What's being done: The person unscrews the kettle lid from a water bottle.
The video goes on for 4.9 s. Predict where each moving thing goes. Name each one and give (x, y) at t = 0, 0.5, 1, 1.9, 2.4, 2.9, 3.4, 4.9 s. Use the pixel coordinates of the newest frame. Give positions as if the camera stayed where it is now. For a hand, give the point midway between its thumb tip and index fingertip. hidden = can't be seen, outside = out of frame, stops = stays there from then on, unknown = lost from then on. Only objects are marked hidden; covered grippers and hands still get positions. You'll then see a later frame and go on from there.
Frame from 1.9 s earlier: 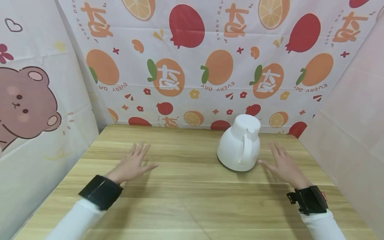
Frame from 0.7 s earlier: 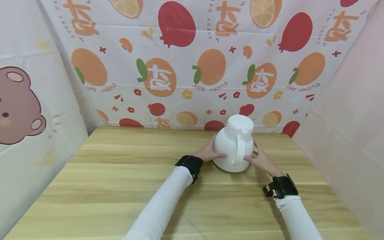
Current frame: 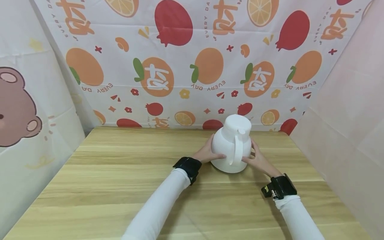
white thermal kettle: (231, 149) (228, 154) (223, 160) (207, 172) (198, 175) (195, 178) stops
white kettle lid: (238, 123) (234, 128) (229, 133) (211, 142) (201, 145) (198, 147) stops
left hand: (212, 144) (209, 149) (204, 156) (185, 169) (175, 173) (169, 176) (175, 175) (200, 184)
right hand: (237, 148) (233, 153) (228, 158) (213, 168) (203, 171) (201, 174) (204, 148) (182, 156)

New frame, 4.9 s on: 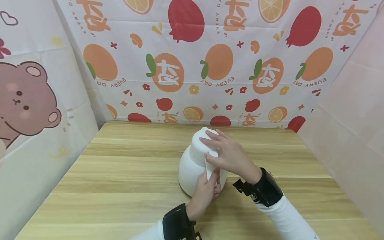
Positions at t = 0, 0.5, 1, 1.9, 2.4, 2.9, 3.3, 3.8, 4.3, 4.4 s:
right hand: (193, 148) (194, 148) (198, 149) (187, 142) (187, 142) (190, 147) (191, 147) (184, 143) (188, 148) (189, 149)

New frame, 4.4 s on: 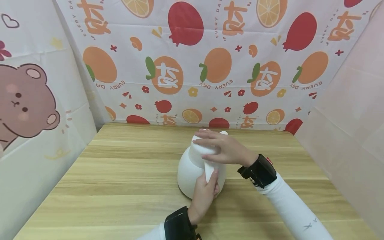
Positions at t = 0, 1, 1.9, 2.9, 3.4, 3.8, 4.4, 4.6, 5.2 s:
right hand: (188, 151) (187, 148) (184, 143) (190, 152) (189, 149) (187, 146) (194, 151) (193, 150) (186, 146)

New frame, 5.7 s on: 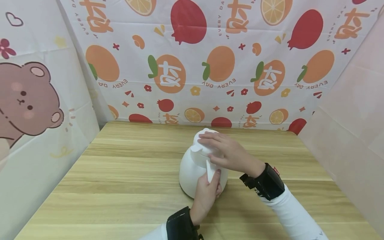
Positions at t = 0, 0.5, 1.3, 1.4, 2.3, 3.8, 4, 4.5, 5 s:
right hand: (193, 149) (186, 152) (201, 158) (203, 158) (196, 154) (193, 150) (192, 150) (194, 148) (196, 146)

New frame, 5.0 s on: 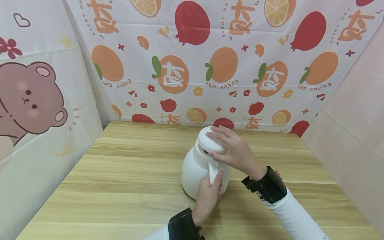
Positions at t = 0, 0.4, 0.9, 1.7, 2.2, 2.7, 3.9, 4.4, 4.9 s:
white kettle lid: (213, 140) (216, 138) (222, 138) (231, 137) (241, 137) (247, 138) (254, 146) (257, 150) (259, 156)
right hand: (199, 146) (201, 143) (209, 140) (222, 137) (234, 135) (243, 134) (252, 141) (255, 145) (257, 149)

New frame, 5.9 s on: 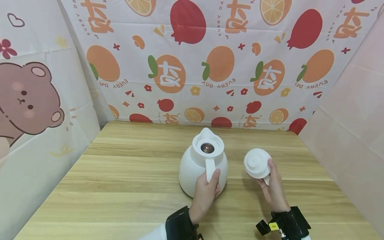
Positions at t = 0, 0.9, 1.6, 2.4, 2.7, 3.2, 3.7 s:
white kettle lid: (257, 163) (255, 172) (252, 176) (253, 177) (253, 177) (252, 179) (251, 180)
right hand: (257, 157) (255, 165) (253, 170) (254, 171) (255, 171) stops

